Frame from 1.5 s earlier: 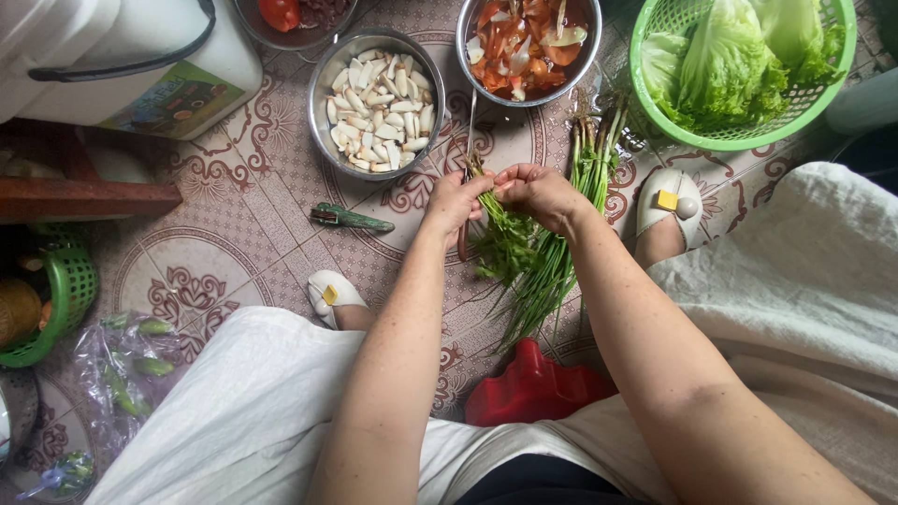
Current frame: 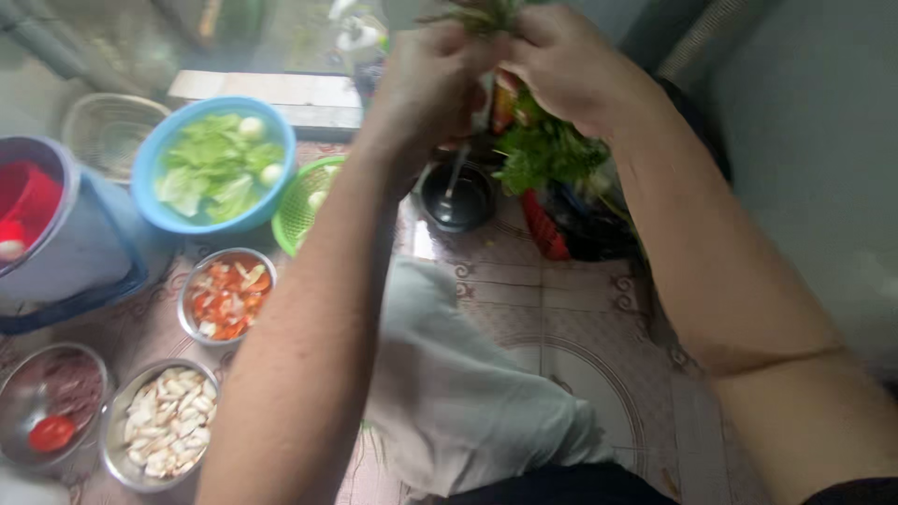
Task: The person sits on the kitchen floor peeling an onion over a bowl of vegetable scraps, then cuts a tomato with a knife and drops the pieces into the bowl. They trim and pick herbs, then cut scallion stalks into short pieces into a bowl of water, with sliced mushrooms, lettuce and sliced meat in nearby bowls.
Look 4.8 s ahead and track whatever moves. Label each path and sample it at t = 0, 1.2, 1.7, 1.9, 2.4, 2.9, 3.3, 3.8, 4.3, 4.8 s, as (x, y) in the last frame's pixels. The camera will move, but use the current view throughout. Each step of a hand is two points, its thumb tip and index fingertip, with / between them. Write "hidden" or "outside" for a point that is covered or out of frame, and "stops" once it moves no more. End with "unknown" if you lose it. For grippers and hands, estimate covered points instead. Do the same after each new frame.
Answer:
bunch of leafy green herbs: (540, 119) (249, 114) (297, 312) (313, 374) (387, 307) (362, 357) (345, 317) (371, 250) (362, 261) (355, 263)
knife with brown handle: (457, 168) (219, 276) (307, 332) (331, 347) (376, 375) (331, 361) (280, 394) (382, 364) (377, 360) (311, 364)
left hand: (490, 56)/(495, 77) (250, 247)/(269, 241) (197, 392)/(205, 391) (274, 359)/(263, 358) (386, 394)/(376, 394) (352, 375)/(347, 378) (305, 388)/(304, 390) (376, 370)/(372, 371) (378, 380)/(376, 363) (319, 380)/(316, 383)
right hand: (483, 43)/(494, 77) (229, 7)/(223, 23) unknown

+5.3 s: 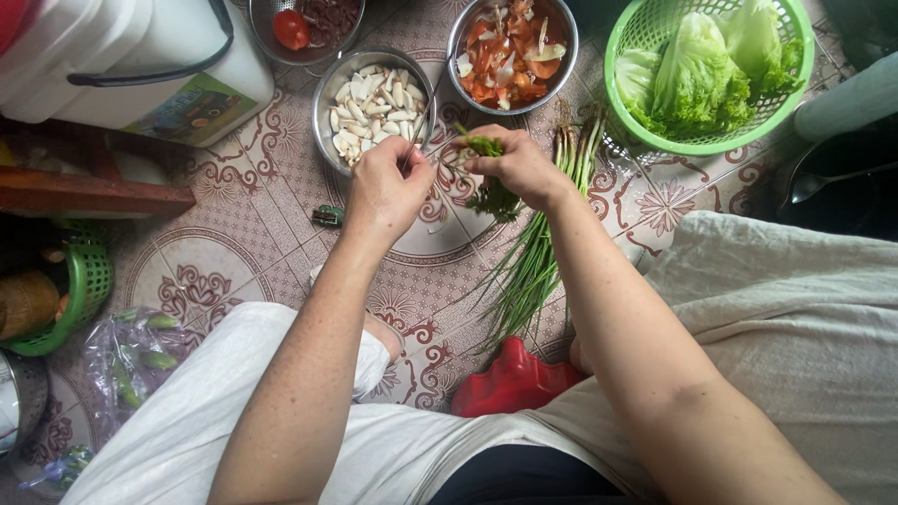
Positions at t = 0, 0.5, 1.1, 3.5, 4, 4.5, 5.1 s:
bunch of leafy green herbs: (492, 182) (483, 187) (482, 192) (597, 126) (625, 113) (656, 98) (514, 215)
knife with brown handle: (418, 137) (411, 135) (404, 134) (417, 130) (459, 173) (485, 199) (479, 156)
left hand: (424, 163)/(419, 166) (423, 141)/(419, 145) (431, 135)/(426, 137) (452, 80)/(449, 103) (510, 228)/(508, 223) (497, 215)/(492, 215) (497, 175)/(497, 173)
right hand: (466, 165)/(460, 151) (475, 134)/(466, 137) (453, 153)/(447, 159) (610, 47)/(603, 64) unknown

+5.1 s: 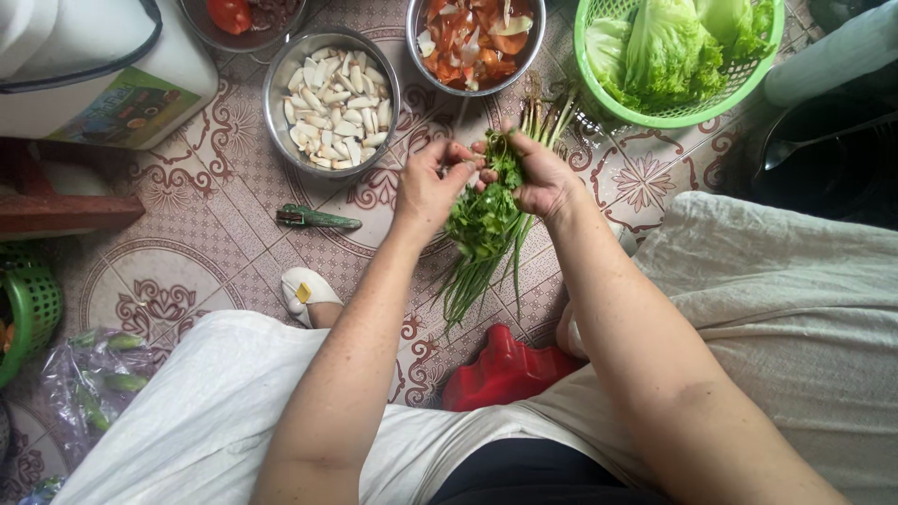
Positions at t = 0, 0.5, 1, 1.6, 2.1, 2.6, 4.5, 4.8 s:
bunch of leafy green herbs: (491, 201) (502, 205) (531, 209) (544, 190) (515, 195) (483, 197) (566, 55) outside
knife with brown handle: (450, 143) (454, 122) hidden hidden (414, 175) hidden hidden hidden
small white plastic container: hidden hidden hidden hidden hidden hidden outside (259, 184)
left hand: (471, 162)/(471, 160) (482, 143)/(480, 145) (452, 177)/(452, 170) (404, 219)/(399, 221) (429, 152)/(425, 155) outside outside (242, 181)/(249, 174)
right hand: (512, 120)/(489, 143) (533, 121)/(507, 144) (539, 159)/(533, 160) (542, 145)/(536, 147) (499, 158)/(490, 164) (452, 150)/(447, 148) (541, 27)/(542, 31) (467, 13)/outside

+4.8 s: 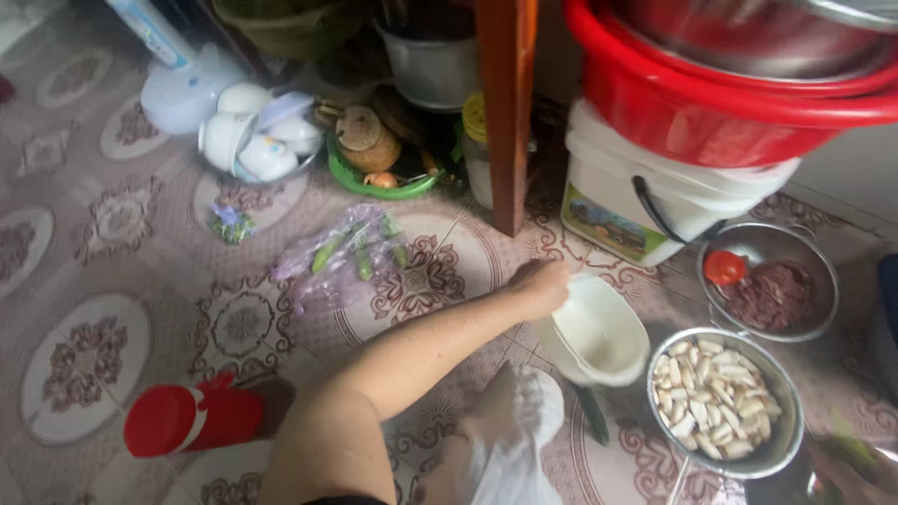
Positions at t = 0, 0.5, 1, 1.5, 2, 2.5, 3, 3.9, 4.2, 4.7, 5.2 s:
bunch of leafy green herbs: (849, 456) (585, 279) (568, 288) stops
knife with brown handle: hidden (509, 296) (451, 315) (555, 242) hidden hidden hidden hidden hidden hidden hidden
small white plastic container: (595, 331) (551, 293) stops
left hand: (557, 285)/(561, 285) (513, 299)/(506, 292) (468, 312)/(459, 298) (546, 244)/(563, 241) (526, 284)/(519, 279) (618, 372)/(652, 358) (717, 462)/(711, 446) outside outside outside outside
right hand: (808, 431)/(820, 423) (542, 295)/(545, 282) (551, 304)/(539, 283) outside outside outside (732, 465)/(772, 454) outside outside outside outside

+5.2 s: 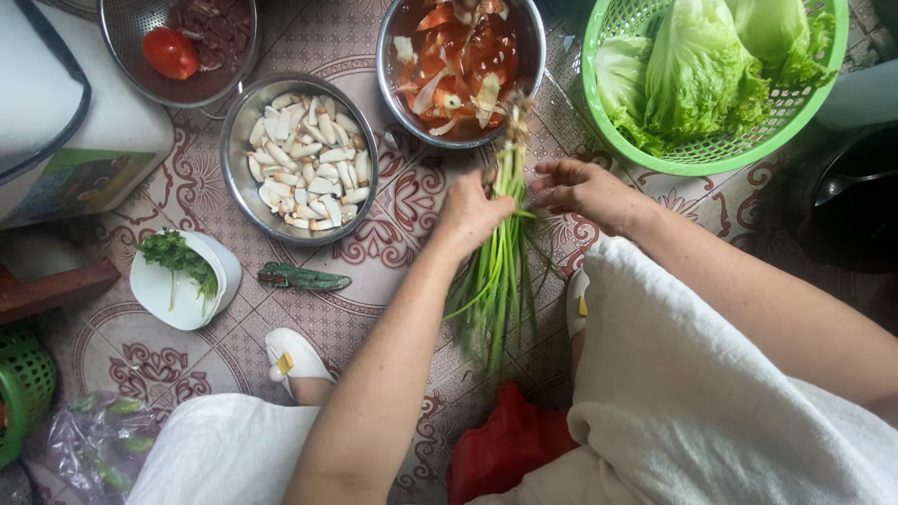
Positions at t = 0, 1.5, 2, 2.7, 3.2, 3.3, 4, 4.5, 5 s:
bunch of scallions: (502, 245) (580, 144) (561, 143) (563, 135) (579, 142) (578, 151) (601, 167) stops
knife with brown handle: hidden hidden (438, 68) (451, 179) (478, 173) (491, 158) (503, 91) (461, 86) (440, 35)
left hand: (506, 202)/(500, 193) (462, 102)/(459, 81) (471, 51)/(461, 26) (490, 145)/(514, 113) (511, 130)/(503, 146) (512, 120)/(513, 130) (529, 104)/(507, 85) (503, 90)/(498, 91) (459, 55)/(453, 45)
right hand: (545, 196)/(537, 168) (516, 108)/(519, 59) (546, 153)/(516, 120) (537, 133)/(527, 133) (530, 145)/(516, 135) (524, 141)/(512, 119) (530, 120)/(541, 75) (525, 153)/(525, 129) (550, 131)/(547, 131)

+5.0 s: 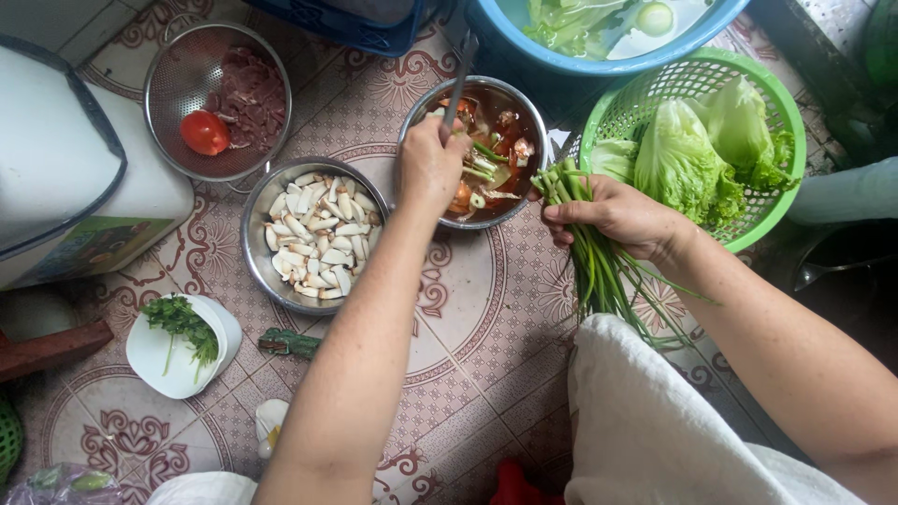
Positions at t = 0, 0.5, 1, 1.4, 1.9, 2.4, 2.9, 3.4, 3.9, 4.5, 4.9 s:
bunch of scallions: (596, 250) (572, 243) (577, 257) (584, 247) (552, 249) (569, 256) (565, 243) (533, 215) (544, 208) (634, 134) (720, 65)
knife with brown handle: (448, 123) (523, 161) (473, 100) (164, 88) (485, 162) (460, 104) (436, 138) (482, 264) (494, 249) (489, 286) (437, 228)
left hand: (464, 141)/(459, 132) (529, 174)/(522, 172) (482, 110)/(471, 115) (295, 131)/(261, 116) (488, 187)/(477, 186) (467, 117)/(460, 114) (457, 157)/(438, 125) (540, 220)/(538, 206) (539, 259)/(533, 239) (489, 268)/(491, 250) (426, 188)/(441, 196)
right hand: (548, 211)/(545, 210) (534, 210)/(526, 206) (535, 238)/(526, 229) (548, 220)/(543, 206) (528, 233)/(503, 211) (549, 217)/(539, 205) (555, 193)/(557, 188) (555, 131)/(551, 135) (548, 149)/(540, 148) (681, 44)/(683, 51) (814, 22)/(815, 32)

